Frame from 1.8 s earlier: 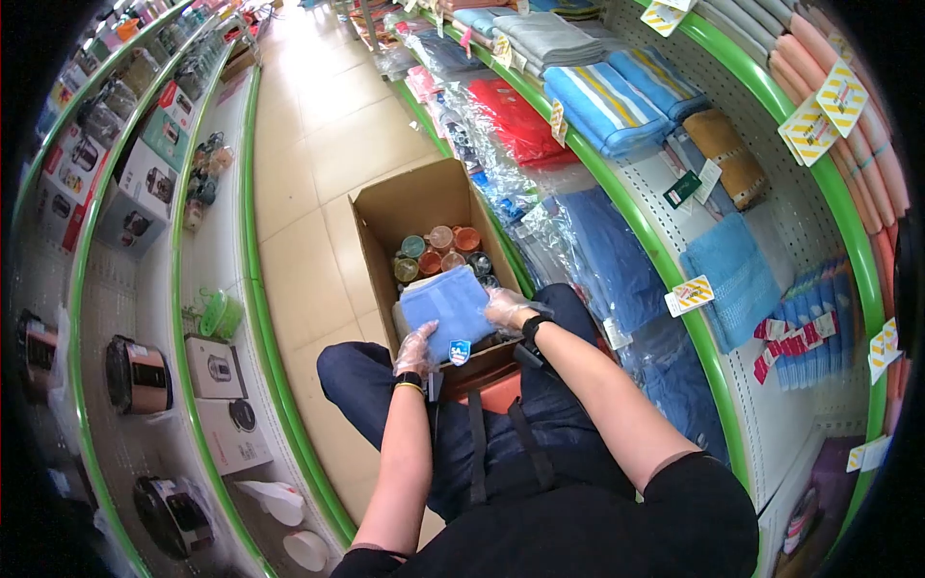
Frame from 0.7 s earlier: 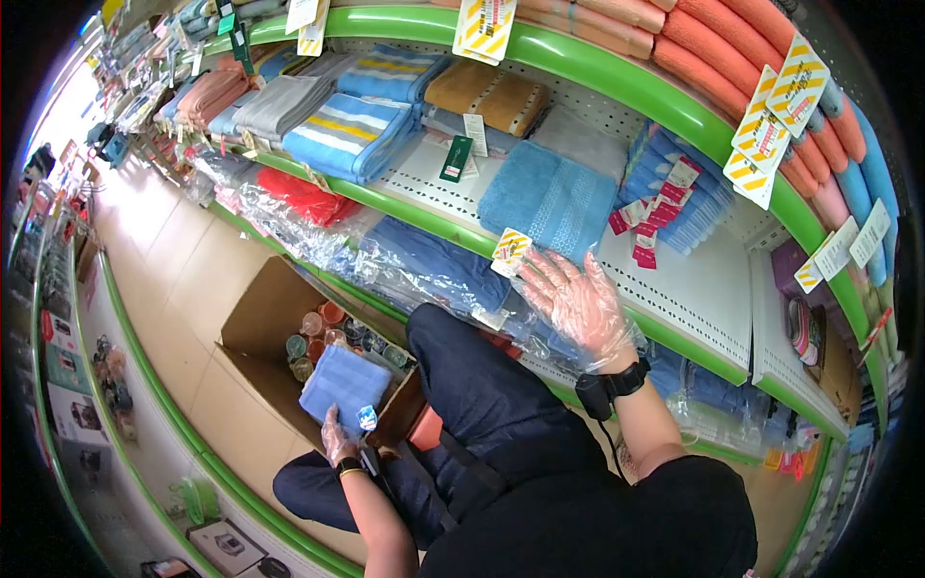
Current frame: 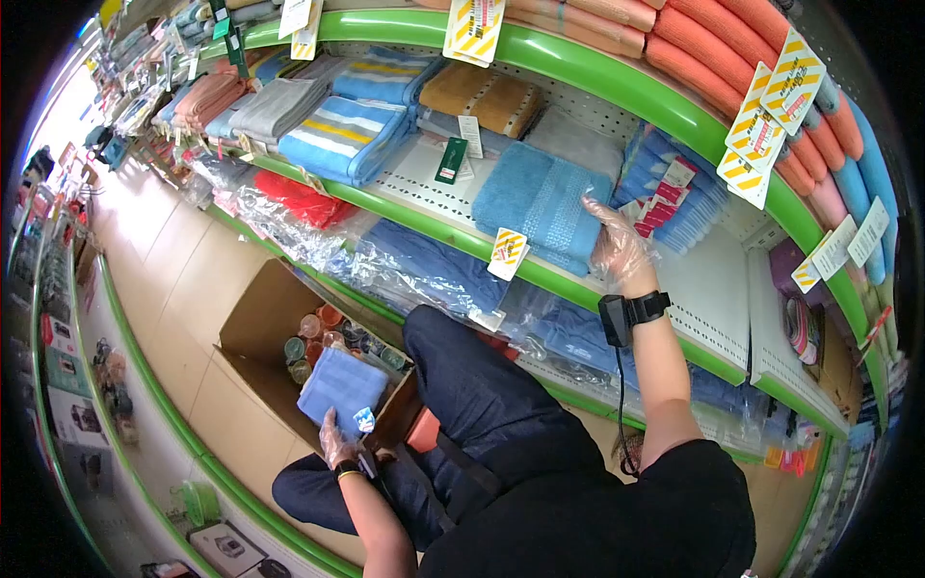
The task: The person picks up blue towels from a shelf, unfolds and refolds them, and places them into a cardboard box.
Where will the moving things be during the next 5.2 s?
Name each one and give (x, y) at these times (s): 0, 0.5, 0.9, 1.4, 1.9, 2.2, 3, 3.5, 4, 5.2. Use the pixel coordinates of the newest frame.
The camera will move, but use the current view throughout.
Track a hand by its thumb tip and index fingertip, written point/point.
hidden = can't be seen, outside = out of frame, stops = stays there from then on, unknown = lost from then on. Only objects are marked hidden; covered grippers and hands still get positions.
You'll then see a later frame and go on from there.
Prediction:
teal towel with yellow striped tag: (542, 204) (452, 297) (361, 410) (344, 390) (344, 391) (343, 391) (343, 390) (337, 394) (343, 390) (357, 409)
teal towel with white tag: hidden (543, 213) (543, 213) (543, 213) (543, 213) (543, 213) (513, 218) (392, 341) (431, 170) (421, 178)
periwinkle towel with blue shield label: (343, 392) (340, 394) (298, 390) stops
left hand: (331, 411)/(339, 412) (304, 410)/(300, 404) (318, 444)/(330, 426) (323, 413)/(326, 407) (327, 412)/(330, 406) (324, 412)/(328, 405) (327, 412)/(331, 406) (318, 411)/(327, 404) (321, 411)/(328, 406) (335, 435)/(339, 434)
right hand: (588, 201)/(577, 196) (521, 300)/(505, 284) (371, 393)/(362, 381) (487, 288)/(482, 267) (638, 240)/(623, 245) (624, 227)/(606, 241) (563, 231)/(554, 221) (434, 323)/(413, 305) (459, 175)/(452, 171) (381, 347)/(369, 391)

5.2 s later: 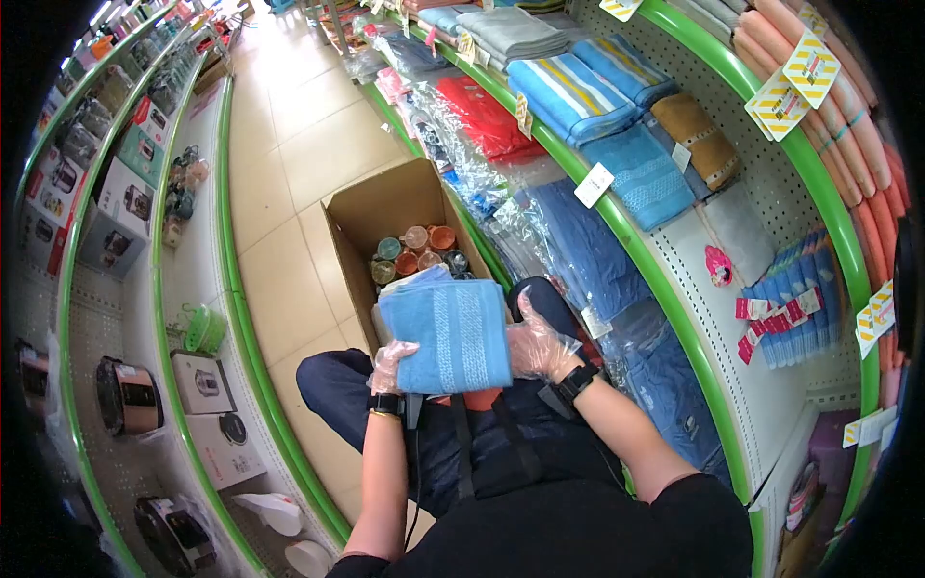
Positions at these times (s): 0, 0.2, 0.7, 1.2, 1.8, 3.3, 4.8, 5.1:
teal towel with yellow striped tag: (449, 337) (464, 342) (621, 197) (648, 164) stops
periwinkle towel with blue shield label: (412, 283) (412, 283) (433, 312) (433, 312) (432, 311) (440, 323) (703, 259) (703, 259)
left hand: (411, 348)/(414, 349) (431, 351)/(433, 343) (384, 325)/(390, 326) (389, 328)/(393, 330) (403, 330)/(399, 330) (414, 350)/(414, 352) (413, 333)/(407, 335) (420, 333)/(405, 339)
right hand: (519, 295)/(482, 328) (503, 316)/(480, 326) (665, 216)/(648, 206) (669, 187)/(668, 184) (695, 196)/(689, 193) (479, 302)/(465, 307) (730, 285)/(762, 275) (513, 314)/(509, 289)

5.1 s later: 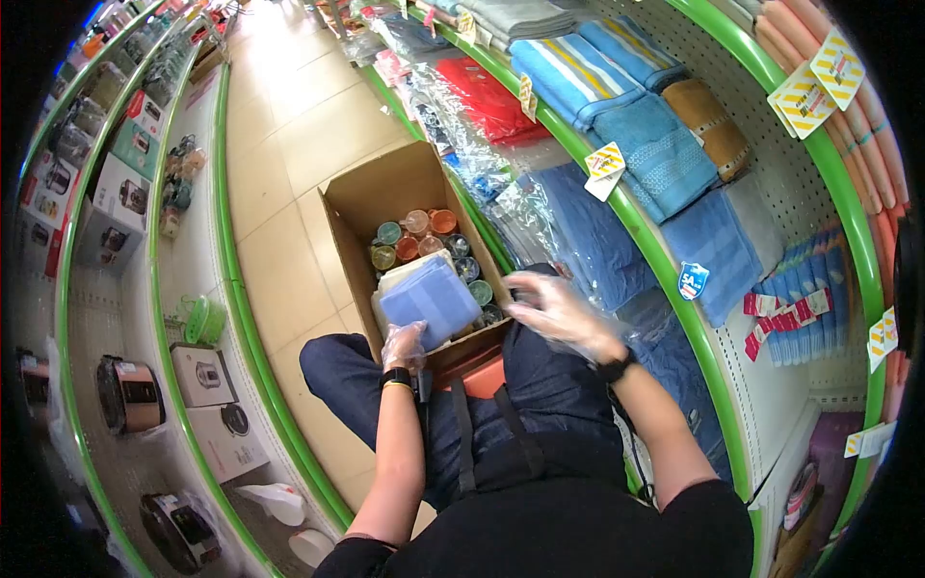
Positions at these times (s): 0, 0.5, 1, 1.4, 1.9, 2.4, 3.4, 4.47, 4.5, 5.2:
periwinkle towel with yellow striped tag: (429, 303) (426, 304) (443, 315) (453, 316) (741, 249) (716, 251) (721, 253) (737, 283) stops
left hand: (420, 323)/(406, 328) (418, 320)/(421, 326) (397, 341)/(406, 325) (410, 334)/(416, 328) (392, 303)/(407, 297) (385, 307)/(401, 302) (387, 309)/(398, 308) stops
right hand: (517, 307)/(513, 280) (449, 325)/(455, 300) (490, 281)/(467, 290) (485, 319)/(476, 314) (756, 293)/(749, 278) (740, 280)/(746, 277) (754, 279)/(745, 273) (690, 204)/(648, 193) (690, 203)/(649, 191) (698, 165)/(688, 157)

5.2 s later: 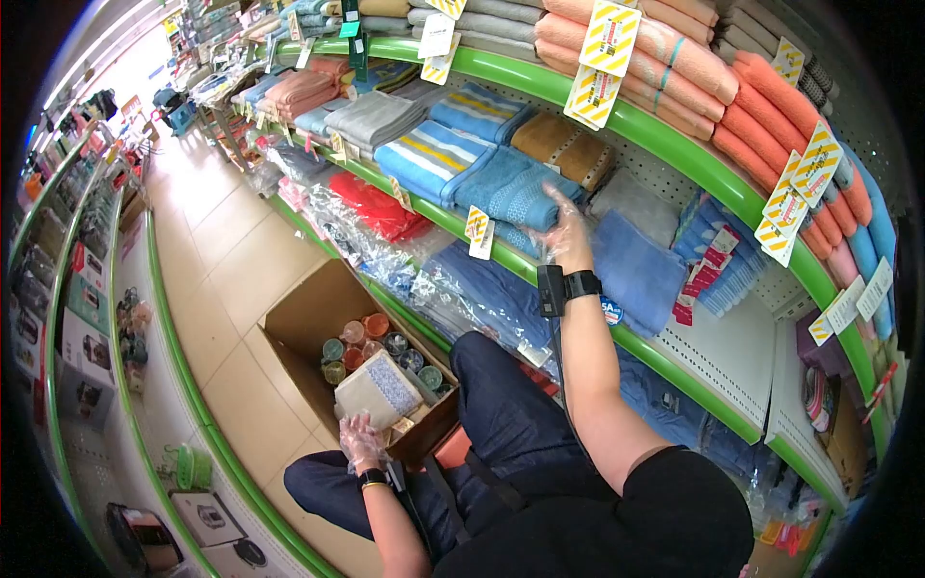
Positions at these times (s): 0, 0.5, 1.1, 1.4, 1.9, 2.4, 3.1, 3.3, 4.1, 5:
teal towel with yellow striped tag: (517, 189) (402, 372) (386, 401) (392, 403) (386, 394) (384, 395) (350, 397) (365, 384) hidden hidden
teal towel with white tag: hidden (515, 208) (515, 208) (515, 208) (515, 208) (518, 204) (418, 357) (406, 420) (380, 392) (391, 393)
left hand: (342, 418)/(355, 415) (329, 420)/(348, 403) (368, 422)/(369, 419) (383, 420)/(379, 417) (369, 409)/(364, 408) (368, 410)/(365, 409) (337, 406)/(353, 395) (344, 418)/(371, 403) (361, 407)/(351, 404) (349, 405)/(350, 405)
right hand: (553, 191)/(547, 188) (453, 368)/(435, 355) (402, 388)/(404, 368) (454, 307)/(451, 294) (571, 205)/(550, 208) (545, 201)/(537, 198) (461, 348)/(450, 332) (425, 402)/(416, 393) (435, 400)/(434, 384) (655, 305)/(622, 299)

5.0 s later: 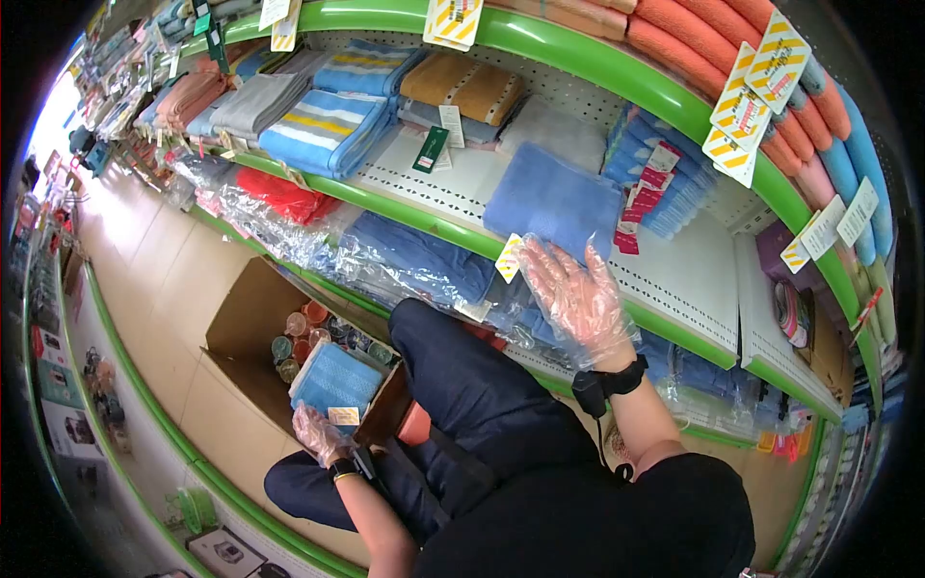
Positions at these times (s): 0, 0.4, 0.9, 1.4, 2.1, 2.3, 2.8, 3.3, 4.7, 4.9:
periwinkle towel with blue shield label: hidden hidden hidden (551, 210) (551, 210) (551, 210) (551, 210) (542, 201) (338, 399) (338, 399)
periwinkle towel with yellow striped tag: (554, 202) (554, 202) (554, 205) (401, 368) (335, 400) (338, 394) (338, 396) (339, 395) hidden hidden
left hand: (301, 407)/(303, 407) (303, 412)/(301, 405) (302, 412)/(303, 408) (315, 415)/(313, 409) (311, 428)/(315, 425) (316, 418)/(319, 418) (317, 415)/(322, 409) (315, 415)/(321, 412) (287, 420)/(299, 405) (306, 416)/(313, 408)
right hand: (588, 243)/(547, 242) (616, 239)/(592, 237) (612, 203)/(595, 195) (490, 355)/(460, 356) (396, 354)/(389, 337) (500, 283)/(494, 263) (640, 220)/(614, 227) (592, 198)/(581, 196) (356, 378)/(353, 363) (350, 378)/(349, 364)

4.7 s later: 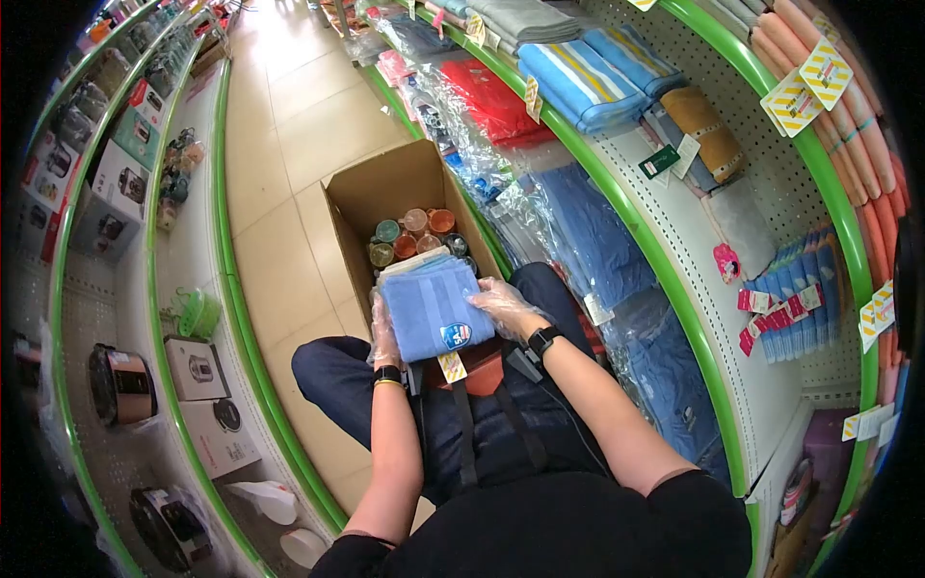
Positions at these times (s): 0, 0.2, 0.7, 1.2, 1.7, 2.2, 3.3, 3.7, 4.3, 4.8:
periwinkle towel with blue shield label: (437, 309) (438, 310) (436, 308) (436, 308) (572, 212) (643, 166) (649, 163) (649, 163) (649, 163) hidden
periwinkle towel with yellow striped tag: hidden hidden hidden hidden (435, 314) (437, 308) (443, 307) (476, 343) (513, 333) (652, 158)
left hand: (381, 298)/(396, 291) (401, 305)/(409, 302) (405, 307)/(408, 305) (400, 309)/(406, 305) (399, 302)/(408, 301) (400, 303)/(404, 303) (426, 318)/(418, 306) (452, 350)/(444, 325) (458, 332)/(451, 319) (418, 312)/(416, 308)
right hand: (469, 302)/(471, 287) (466, 299)/(468, 286) (460, 295)/(458, 287) (459, 291)/(448, 295) (605, 242)/(589, 219) (660, 193)/(659, 188) (543, 301)/(548, 265) (531, 311)/(503, 309) (542, 336)/(532, 309) (677, 174)/(676, 170)

